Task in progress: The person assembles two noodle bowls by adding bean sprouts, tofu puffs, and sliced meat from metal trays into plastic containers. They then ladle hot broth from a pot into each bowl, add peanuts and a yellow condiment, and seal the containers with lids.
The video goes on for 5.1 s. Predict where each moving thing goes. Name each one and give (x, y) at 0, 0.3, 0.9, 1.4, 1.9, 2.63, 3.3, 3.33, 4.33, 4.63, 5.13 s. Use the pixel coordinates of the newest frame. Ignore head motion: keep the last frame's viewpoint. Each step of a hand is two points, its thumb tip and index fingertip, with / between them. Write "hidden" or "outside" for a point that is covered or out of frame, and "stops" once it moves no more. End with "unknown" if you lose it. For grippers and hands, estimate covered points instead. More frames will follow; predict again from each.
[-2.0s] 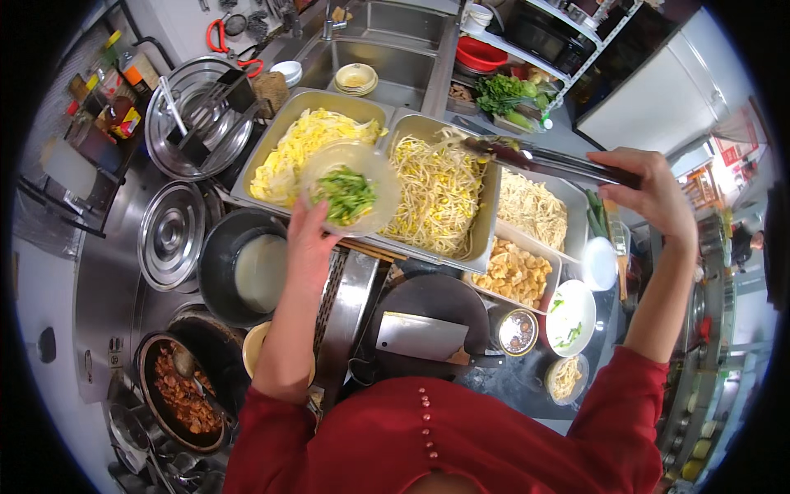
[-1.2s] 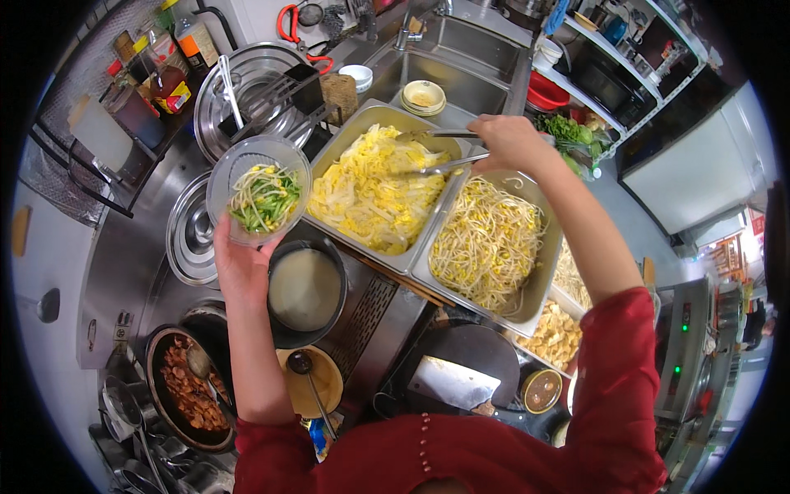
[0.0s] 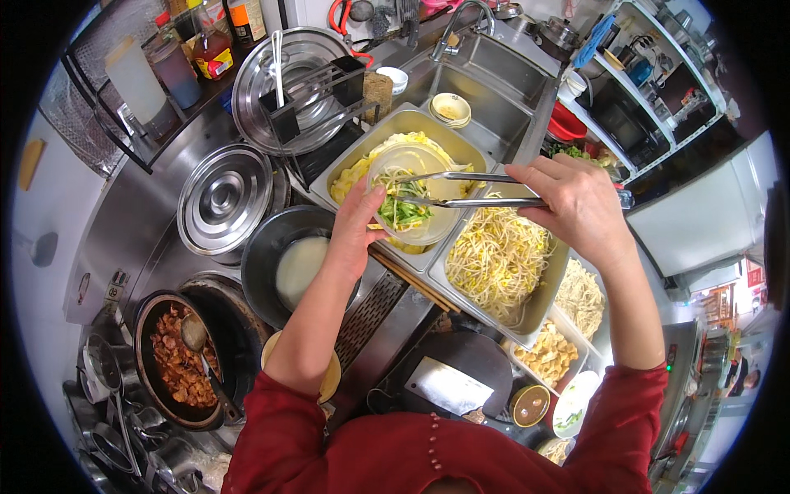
clear plastic bowl of vegetables and toppings: (413, 194) (417, 193) (408, 187) (304, 173) (306, 186) (375, 170) (311, 166) (303, 166) (389, 177) (397, 190) (435, 237)
metal tongs with red grips: (475, 189) (488, 190) (551, 163) (515, 122) (453, 167) (464, 154) (488, 137) (477, 141) (483, 168) (472, 197) (528, 236)
left hand: (379, 187)/(380, 174) (382, 185)/(385, 173) (367, 183)/(372, 175) (264, 186)/(275, 180) (267, 203)/(281, 192) (337, 181)/(349, 175) (269, 182)/(290, 176) (264, 183)/(285, 176) (352, 181)/(361, 177) (359, 192)/(364, 184) (392, 228)/(404, 214)
right hand: (533, 215)/(521, 172) (539, 217)/(530, 176) (574, 190)/(574, 154) (528, 146)/(539, 116) (480, 181)/(481, 164) (512, 184)/(513, 148) (508, 157)/(508, 131) (498, 158)/(501, 135) (518, 207)/(520, 174) (508, 223)/(506, 195) (562, 270)/(563, 237)

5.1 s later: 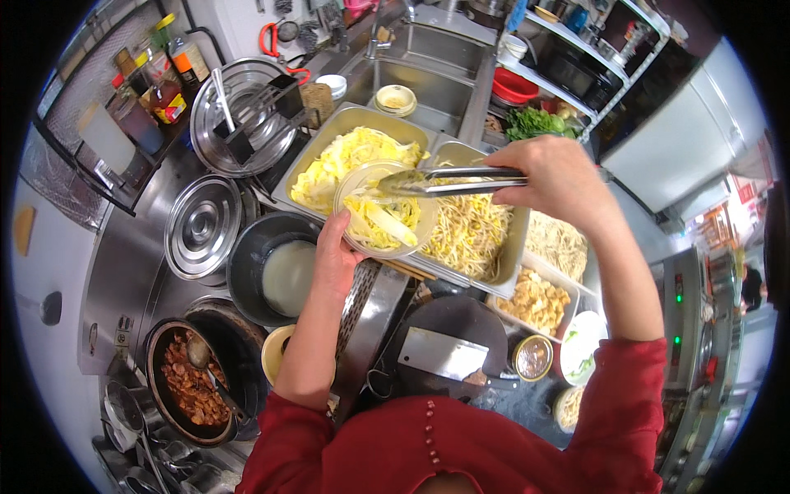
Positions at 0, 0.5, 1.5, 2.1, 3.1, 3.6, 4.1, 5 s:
clear plastic bowl of vegetables and toppings: (385, 210) (481, 265) (492, 325) (478, 325) (454, 310) (464, 308) (487, 285) (477, 235)
metal tongs with red grips: (459, 182) (559, 317) (596, 331) (576, 317) (576, 315) (594, 315) (603, 296) (620, 255)
left hand: (342, 210)/(355, 197) (443, 256)/(455, 246) (467, 327)/(471, 312) (452, 332)/(459, 313) (423, 319)/(433, 299) (432, 315)/(442, 297) (457, 302)/(458, 272) (444, 245)/(451, 229)
right hand: (502, 204)/(495, 173) (592, 334)/(601, 306) (614, 360)/(620, 333) (591, 335)/(596, 319) (594, 333)/(600, 312) (612, 340)/(615, 321) (619, 333)/(627, 311) (631, 278)/(637, 264)

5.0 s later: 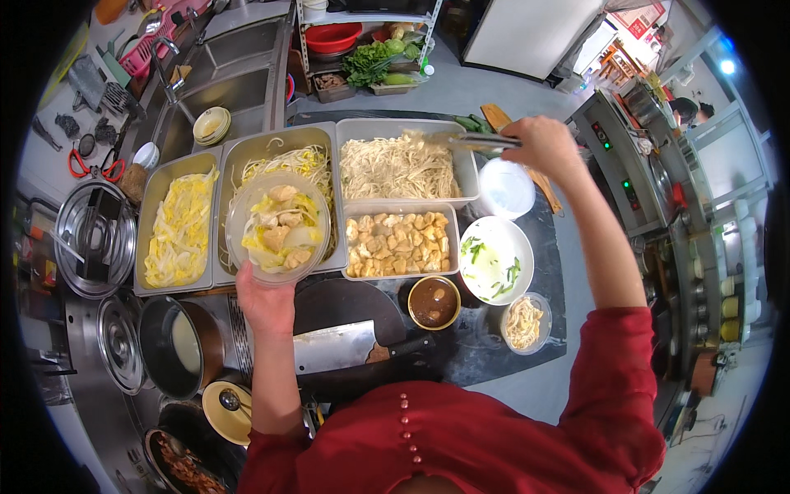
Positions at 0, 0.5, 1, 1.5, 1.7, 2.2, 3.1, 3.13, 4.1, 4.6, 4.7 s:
clear plastic bowl of vegetables and toppings: (278, 226) (300, 198) (351, 158) (347, 169) (347, 170) (353, 173) (291, 185) (291, 184) (341, 169) (339, 198) (337, 205)
metal tongs with red grips: (479, 142) (478, 142) (446, 121) (425, 130) (415, 149) (419, 139) (477, 153) (480, 148) (392, 170) (409, 201) (420, 181)
left hand: (241, 261)/(255, 234) (267, 227)/(278, 204) (321, 181)/(320, 168) (316, 195)/(317, 177) (317, 195)/(317, 175) (320, 197)/(323, 178) (261, 211)/(270, 198) (263, 210)/(272, 197) (303, 190)/(317, 179) (293, 217)/(315, 196) (291, 225)/(314, 204)
right hand: (507, 160)/(508, 140) (510, 156)/(508, 138) (509, 146)/(504, 111) (471, 153)/(466, 121) (465, 156)/(459, 128) (462, 155)/(457, 129) (510, 165)/(507, 148) (515, 162)/(512, 145) (439, 184)/(430, 154) (464, 206)/(453, 171) (468, 204)/(462, 167)

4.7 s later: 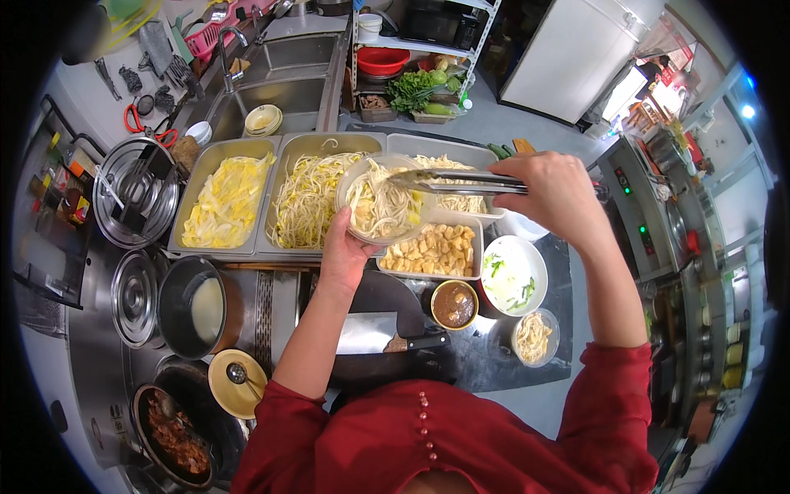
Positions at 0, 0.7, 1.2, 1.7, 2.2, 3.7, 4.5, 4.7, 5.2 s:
clear plastic bowl of vegetables and toppings: (385, 199) (369, 231) (307, 243) (263, 250) (252, 291) (635, 453) outside outside outside
metal tongs with red grips: (462, 182) (412, 234) (405, 161) (340, 208) (354, 219) hidden hidden hidden hidden
clear plastic bowl of noodle-like strips: (535, 337) (535, 337) (535, 337) (535, 337) (535, 337) outside outside stops
left hand: (345, 207)/(364, 196) (332, 232)/(346, 223) (272, 251)/(298, 234) (223, 266)/(244, 246) (219, 301)/(240, 282) (634, 437)/(628, 440) (647, 488)/(639, 491) (643, 493)/outside (649, 492)/(648, 490)
right hand: (497, 204)/(495, 175) (452, 249)/(455, 224) (435, 207)/(456, 154) (335, 240)/(368, 196) (562, 323)/(564, 326) outside outside unknown

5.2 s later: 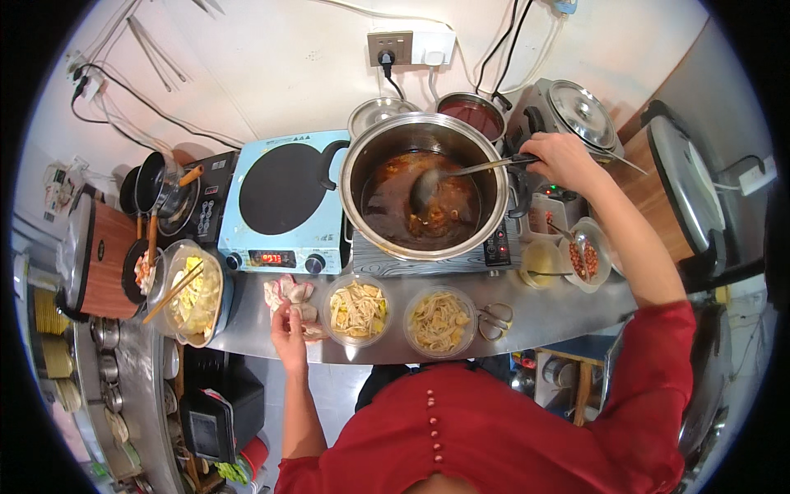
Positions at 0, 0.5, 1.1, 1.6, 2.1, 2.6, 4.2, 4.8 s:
clear plastic bowl of vegetables and toppings: (358, 310) (358, 310) (358, 310) (356, 309) (335, 302) (331, 251) (320, 278) (330, 306)
metal ladle with black handle: (475, 169) (461, 203) (466, 173) (454, 243) (464, 228) (458, 217) (463, 189) (466, 201)
left hand: (297, 308)/(293, 300) (324, 178)/(322, 171) (309, 319)/(311, 316) (333, 316)/(346, 312) (301, 316)/(319, 299) (298, 266)/(315, 253) (259, 290)/(288, 265) (267, 328)/(294, 296)
right hand: (529, 168)/(524, 152) (498, 241)/(491, 212) (492, 204)/(494, 186) (462, 237)/(458, 243) (493, 227)/(481, 233) (506, 219)/(488, 221) (488, 205)/(482, 184) (492, 266)/(478, 278)

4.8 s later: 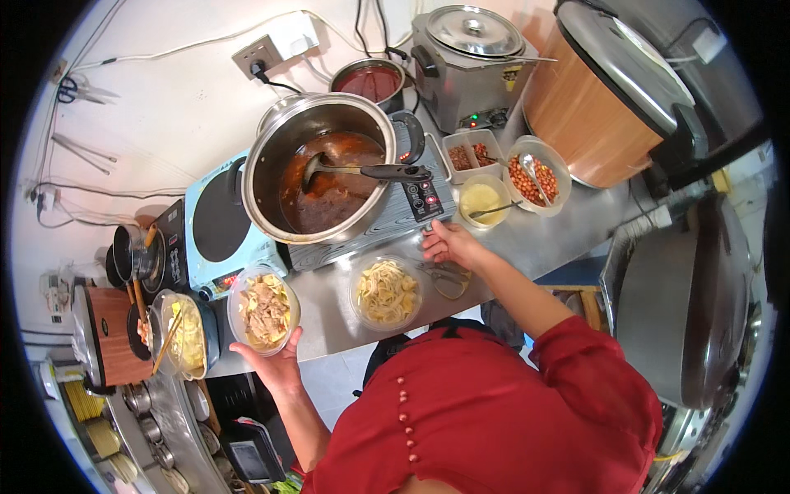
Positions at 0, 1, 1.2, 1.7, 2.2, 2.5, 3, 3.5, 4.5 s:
clear plastic bowl of vegetables and toppings: (263, 310) (256, 303) (254, 309) (261, 313) (256, 308) (256, 303) (264, 286) (249, 287) (237, 297)
metal ladle with black handle: (360, 170) (360, 170) (360, 170) (357, 165) (356, 172) (351, 184) (359, 171) (290, 238) (275, 233)
left hand: (228, 344)/(250, 309) (226, 332)/(249, 299) (226, 339)/(249, 306) (238, 349)/(251, 312) (245, 339)/(254, 309) (244, 334)/(255, 299) (250, 320)/(264, 284) (246, 319)/(256, 281) (233, 328)/(245, 291)
right hand: (435, 221)/(427, 237) (438, 227)/(446, 216) (443, 223)/(436, 206) (425, 181)/(382, 156) (384, 169)/(380, 160) (380, 172)/(380, 177) (400, 156)/(391, 167) (348, 219)/(333, 216) (333, 213)/(318, 214)

